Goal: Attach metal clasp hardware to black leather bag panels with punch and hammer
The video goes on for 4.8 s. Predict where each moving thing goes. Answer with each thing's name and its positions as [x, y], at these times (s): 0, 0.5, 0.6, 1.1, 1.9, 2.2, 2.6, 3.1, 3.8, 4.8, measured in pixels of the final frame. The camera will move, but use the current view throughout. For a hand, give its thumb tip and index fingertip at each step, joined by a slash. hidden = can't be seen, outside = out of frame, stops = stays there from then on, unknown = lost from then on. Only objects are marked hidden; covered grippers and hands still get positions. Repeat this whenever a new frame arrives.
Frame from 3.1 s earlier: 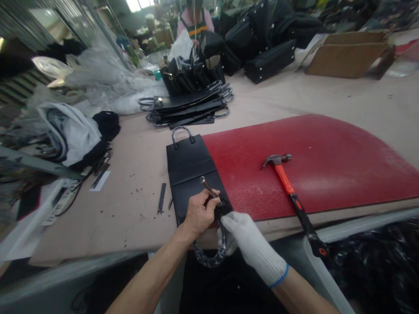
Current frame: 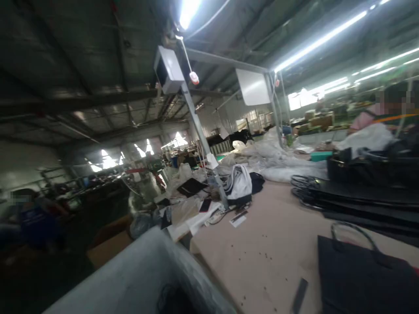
black leather bag panel with handles: [367, 288] [373, 312] outside outside outside outside outside outside outside outside
flat dark steel chisel punch: [299, 297] [299, 297] [299, 297] [299, 297] [299, 297] [299, 297] [299, 297] [299, 297] [295, 299] outside

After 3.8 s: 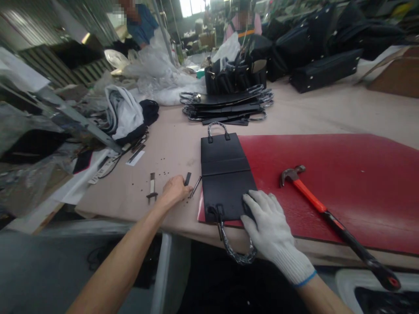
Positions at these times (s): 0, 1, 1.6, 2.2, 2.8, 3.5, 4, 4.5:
claw hammer with orange and black handle: [325, 212] [325, 212] [325, 212] [325, 212] [327, 215] [293, 225] [348, 209] [322, 209]
flat dark steel chisel punch: [187, 182] [217, 193] [218, 196] [224, 201] [227, 203] stops
left hand: [190, 187]/[184, 187] [222, 196]/[220, 194] [221, 200]/[221, 198] [225, 204]/[228, 203] [229, 207]/[232, 204] stops
right hand: [246, 213]/[245, 197] [245, 214]/[244, 197] [245, 215]/[244, 198] [246, 219]/[245, 199] [321, 211]/[324, 203] [286, 218]/[297, 233] [301, 216]/[304, 223] [314, 207]/[318, 210]

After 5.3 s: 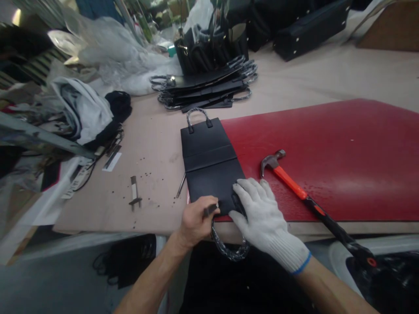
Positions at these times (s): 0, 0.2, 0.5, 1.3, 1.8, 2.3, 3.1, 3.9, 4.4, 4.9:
claw hammer with orange and black handle: [306, 199] [306, 199] [306, 199] [306, 199] [306, 199] [313, 198] [335, 221] [303, 191] [312, 197] [312, 197]
flat dark steel chisel punch: [211, 208] [193, 192] [207, 197] [212, 198] [216, 196] [219, 197] [221, 194] [221, 198] [223, 201] [159, 176]
left hand: [214, 206]/[217, 204] [207, 198]/[208, 194] [215, 200]/[217, 197] [218, 200]/[222, 198] [220, 200]/[224, 199] [222, 200]/[225, 199] [223, 200]/[226, 199] [223, 201]/[225, 200] [226, 205]/[229, 204] [165, 182]/[165, 183]
right hand: [234, 209]/[235, 187] [234, 209]/[234, 187] [234, 208]/[234, 187] [235, 208]/[234, 187] [275, 195]/[278, 179] [308, 198]/[303, 194] [305, 219]/[297, 220] [297, 194]/[302, 200] [237, 203]/[233, 185] [233, 206]/[229, 186]

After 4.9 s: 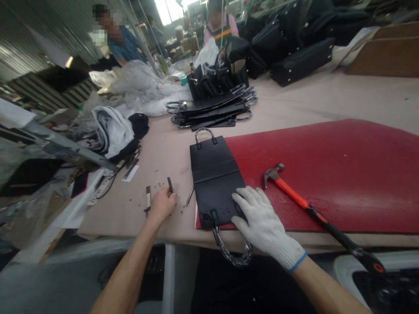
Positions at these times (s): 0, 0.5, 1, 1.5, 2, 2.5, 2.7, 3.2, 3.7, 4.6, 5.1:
claw hammer with orange and black handle: [308, 207] [308, 207] [308, 207] [308, 207] [308, 207] [308, 207] [308, 207] [308, 207] [307, 197] [282, 224] [290, 204]
thin round metal hole punch: [190, 196] [190, 188] [204, 200] [213, 198] [213, 200] [215, 200] [218, 203] [220, 203] [222, 203] [224, 207] [205, 195]
left hand: [175, 192]/[175, 192] [193, 190]/[192, 193] [204, 193]/[197, 190] [215, 192]/[211, 194] [216, 192]/[211, 195] [216, 195]/[215, 197] [221, 203]/[224, 205] [223, 205]/[226, 207] stops
right hand: [236, 214]/[232, 196] [236, 212]/[233, 195] [235, 214]/[232, 196] [235, 214]/[232, 196] [235, 215]/[232, 196] [235, 215]/[232, 196] [237, 214]/[233, 196] [306, 207]/[307, 199] [291, 204]/[283, 200] [272, 228]/[284, 232] unknown

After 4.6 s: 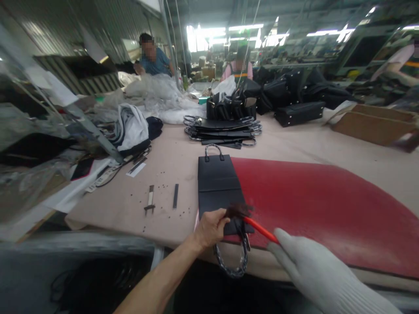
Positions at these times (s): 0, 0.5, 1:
claw hammer with orange and black handle: [276, 241] [285, 224] [292, 210]
thin round metal hole punch: [227, 216] [211, 202] [198, 190]

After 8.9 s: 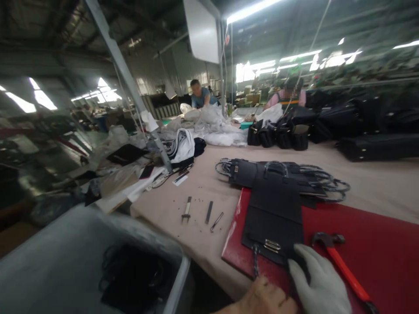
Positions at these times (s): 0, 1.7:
black leather bag panel with handles: [274, 218] [275, 229]
left hand: outside [195, 219]/[194, 218]
right hand: [293, 261]/[293, 249] outside

